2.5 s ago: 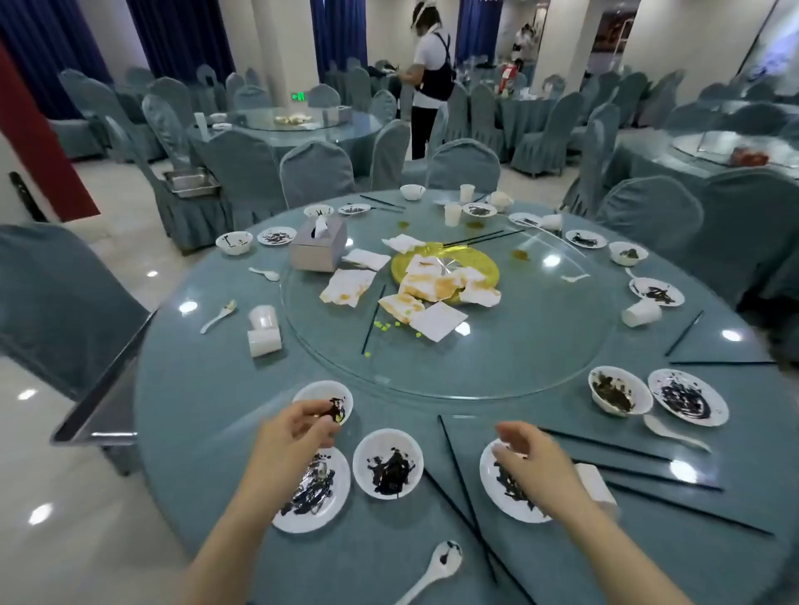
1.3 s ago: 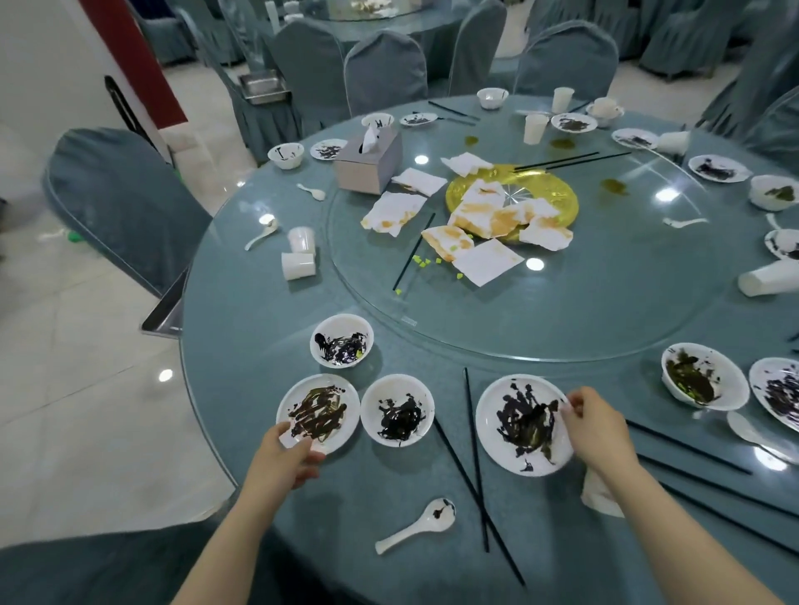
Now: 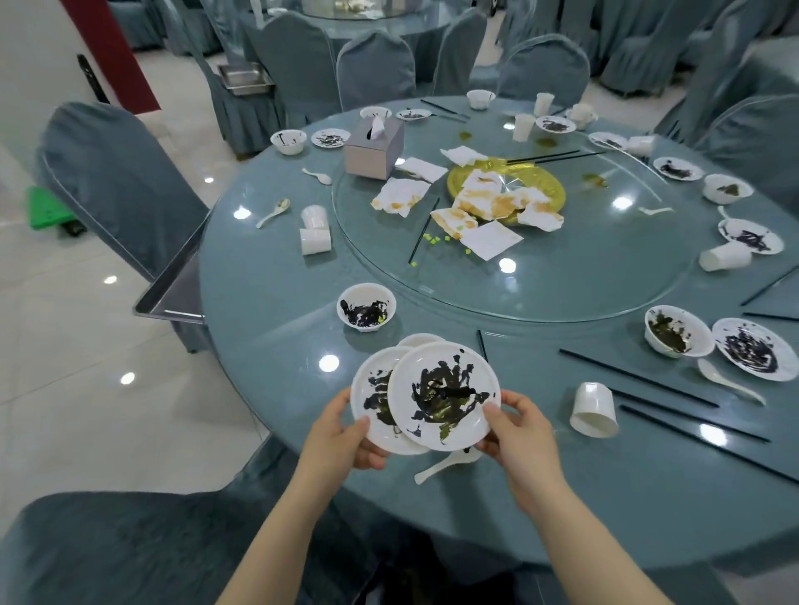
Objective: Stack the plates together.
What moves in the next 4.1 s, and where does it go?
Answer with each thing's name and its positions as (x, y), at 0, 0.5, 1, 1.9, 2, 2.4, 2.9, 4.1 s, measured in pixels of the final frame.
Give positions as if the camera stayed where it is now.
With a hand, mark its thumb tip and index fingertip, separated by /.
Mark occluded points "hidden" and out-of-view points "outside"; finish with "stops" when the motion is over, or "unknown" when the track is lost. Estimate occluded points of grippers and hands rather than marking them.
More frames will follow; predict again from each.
white plate with dark and green sauce: (443, 395) (473, 400) (542, 361) (628, 306) (633, 304) (664, 305) (748, 331) hidden
white plate with swirled dark sauce: (754, 348) (754, 348) (754, 348) (763, 350) (762, 357) outside outside outside
left hand: (366, 418)/(363, 386) (434, 405)/(438, 379) (501, 366)/(505, 347) (593, 304)/(597, 288) (595, 302)/(604, 286) (622, 303)/(629, 286) (698, 322)/(702, 305) outside
right hand: (486, 404)/(486, 396) (507, 429)/(512, 396) (662, 433)/(654, 428) (752, 374)/(756, 384) (760, 382)/(758, 392) outside outside outside

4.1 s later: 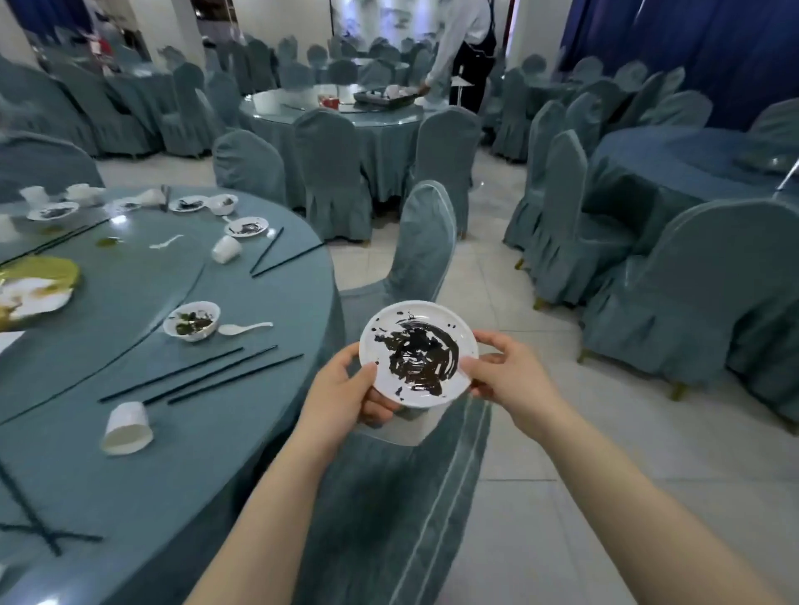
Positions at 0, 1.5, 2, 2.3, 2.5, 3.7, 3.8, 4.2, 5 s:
white plate with swirled dark sauce: (418, 353) (566, 168) (503, 131) (465, 116) (440, 117) (302, 149) (295, 150) (287, 168) (275, 179)
left hand: (373, 366)/(382, 349) (547, 175)/(552, 169) (495, 138)/(497, 134) (458, 124)/(461, 119) (434, 122)/(436, 117) (310, 161)/(305, 158) (304, 163)/(298, 160) (302, 182)/(293, 184) (299, 196)/(293, 200)
right hand: (457, 363)/(461, 336) (618, 169)/(614, 167) (550, 121)/(548, 120) (509, 107)/(506, 107) (480, 106)/(478, 105) (307, 126)/(304, 125) (295, 131)/(292, 129) (265, 165)/(262, 163) (228, 222)/(228, 226)

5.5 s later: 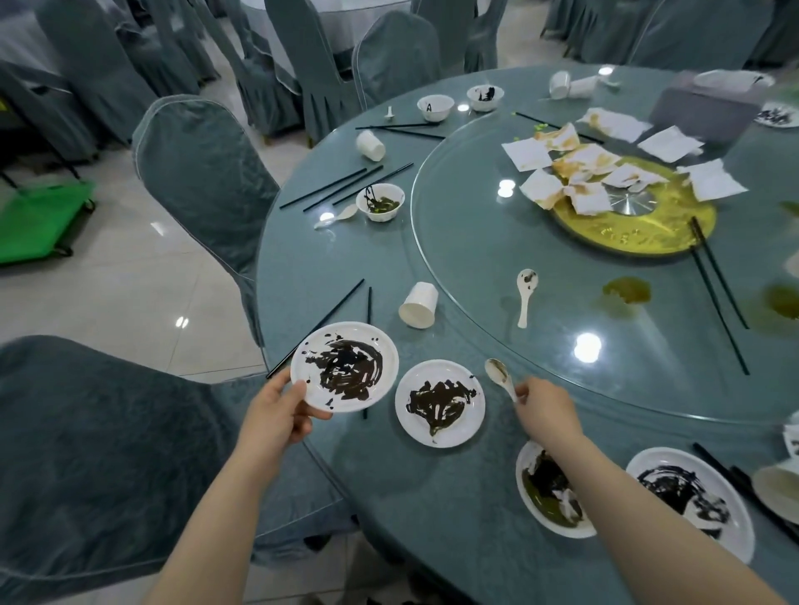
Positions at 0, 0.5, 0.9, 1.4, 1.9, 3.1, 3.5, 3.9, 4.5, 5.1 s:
white plate with swirled dark sauce: (345, 367) (319, 355) (323, 327) (335, 309) hidden hidden hidden hidden hidden hidden
white plate with triangular sauce smear: (439, 403) (438, 404) (415, 332) (335, 299) (358, 310) (509, 348) (435, 327) (387, 321) (452, 332) (527, 370)
white plate with thick black sauce: (690, 501) (690, 501) (690, 501) (690, 501) (690, 501) (690, 501) (690, 501) (690, 501) (690, 501) (667, 509)
white ceramic spoon: (699, 516) (699, 516) (699, 516) (699, 516) (699, 516) (680, 498) (581, 398) (512, 376) (520, 404) (520, 404)
left hand: (303, 383)/(310, 366) (277, 370)/(289, 356) (279, 333)/(291, 320) (297, 298)/(305, 289) (327, 306)/(339, 289) (472, 345)/(477, 337) (400, 333)/(409, 328) (349, 328)/(357, 319) (414, 332)/(424, 324) (486, 362)/(494, 355)
right hand: (524, 400)/(515, 397) (477, 408)/(484, 403) (462, 361)/(452, 354) (382, 324)/(368, 321) (415, 332)/(417, 330) (670, 526)/(671, 540) (594, 427)/(586, 437) (542, 399)/(532, 412) (621, 459)/(618, 460) (704, 565)/(722, 569)

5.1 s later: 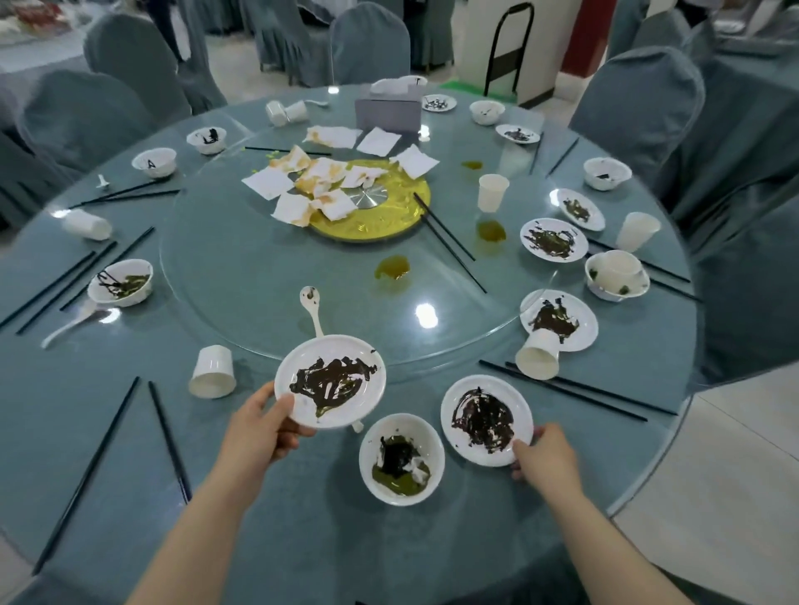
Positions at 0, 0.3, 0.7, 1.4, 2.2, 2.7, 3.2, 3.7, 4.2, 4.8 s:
white plate with triangular sauce smear: (331, 380) (334, 382) (316, 412) hidden hidden hidden hidden hidden hidden hidden
white plate with thick black sauce: (486, 420) (474, 385) (391, 390) (279, 598) outside outside outside outside (631, 361) (605, 447)
left hand: (289, 395)/(295, 383) (293, 401)/(298, 387) (286, 425)/(288, 400) outside outside outside outside outside (671, 401)/(647, 383) (651, 494)/(633, 476)
right hand: (517, 445)/(527, 440) (512, 413)/(515, 397) (439, 410)/(442, 391) outside outside outside outside outside (720, 295)/(714, 297) (596, 328)/(599, 339)

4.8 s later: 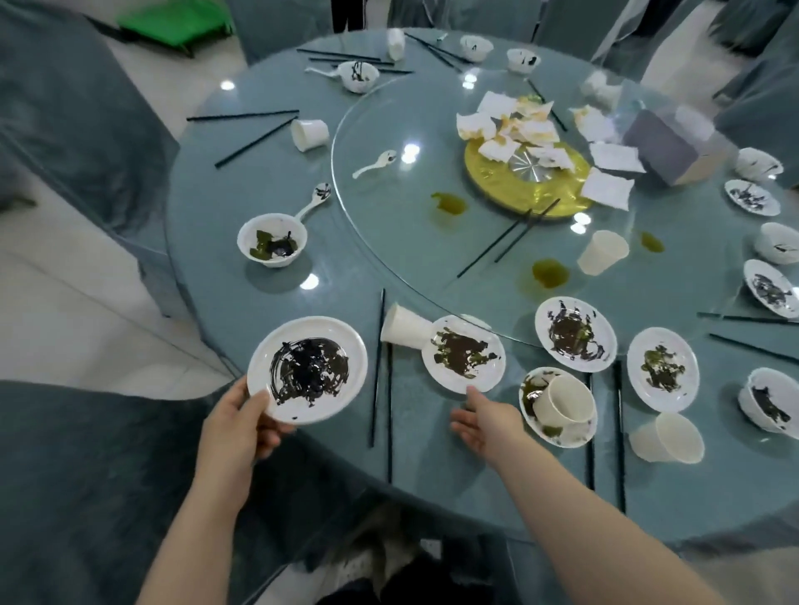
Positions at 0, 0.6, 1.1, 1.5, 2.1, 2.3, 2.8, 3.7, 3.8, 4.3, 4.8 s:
white plate with thick black sauce: (307, 369) (331, 372) (428, 374) (496, 378) hidden hidden hidden hidden hidden hidden hidden
white plate with brown-green sauce patch: (463, 354) (462, 388) (493, 383) (500, 362) (523, 300) (514, 300) (520, 305) (525, 312) (529, 311) (570, 309) hidden
white plate with large brown smear: (576, 333) (576, 333) (576, 333) (576, 333) (576, 333) (573, 334) (618, 329) (641, 371) (650, 360) (622, 324) (601, 400)
white plate with small green smear: (662, 369) (662, 369) (662, 369) (662, 369) (662, 369) (662, 369) (662, 369) (643, 377) (651, 365) (623, 331) (597, 404)
left hand: (263, 394)/(277, 379) (286, 393)/(293, 370) (393, 380)/(399, 347) (454, 368)/(469, 346) (503, 302)/(503, 275) (494, 301)/(496, 274) (500, 302)/(501, 280) (512, 306)/(507, 286) (515, 306)/(511, 285) (559, 308)/(565, 281) (544, 385)/(559, 350)
right hand: (465, 388)/(462, 406) (482, 415)/(474, 426) (533, 425)/(521, 435) (539, 406)/(526, 397) (609, 343)/(605, 348) (602, 344)/(615, 352) (661, 355)/(656, 342) (680, 376)/(691, 383) (690, 369)/(700, 372) (670, 337)/(686, 327) (641, 426)/(650, 402)

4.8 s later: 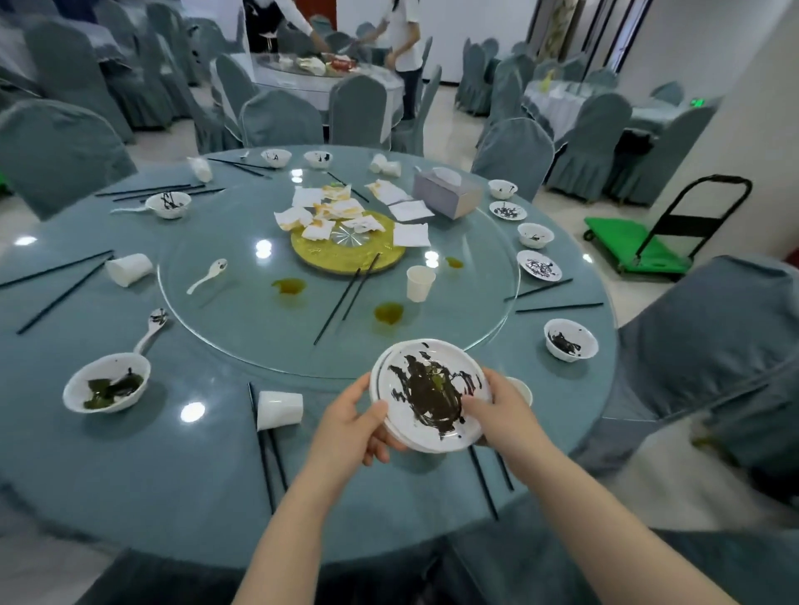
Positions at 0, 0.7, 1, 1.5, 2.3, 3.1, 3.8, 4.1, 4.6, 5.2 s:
white plate with large brown smear: (432, 394) outside outside outside outside (751, 226) (677, 220) (623, 201) (579, 187) (543, 192)
left hand: (383, 403)/(384, 371) outside outside outside outside (773, 229)/(768, 223) (705, 224)/(701, 217) (649, 204)/(643, 198) (603, 184)/(593, 184) (570, 194)/(562, 191)
right hand: (464, 400)/(460, 380) outside outside outside outside outside (725, 190)/(720, 192) (673, 171)/(670, 172) (608, 156)/(601, 159) (552, 180)/(550, 181)

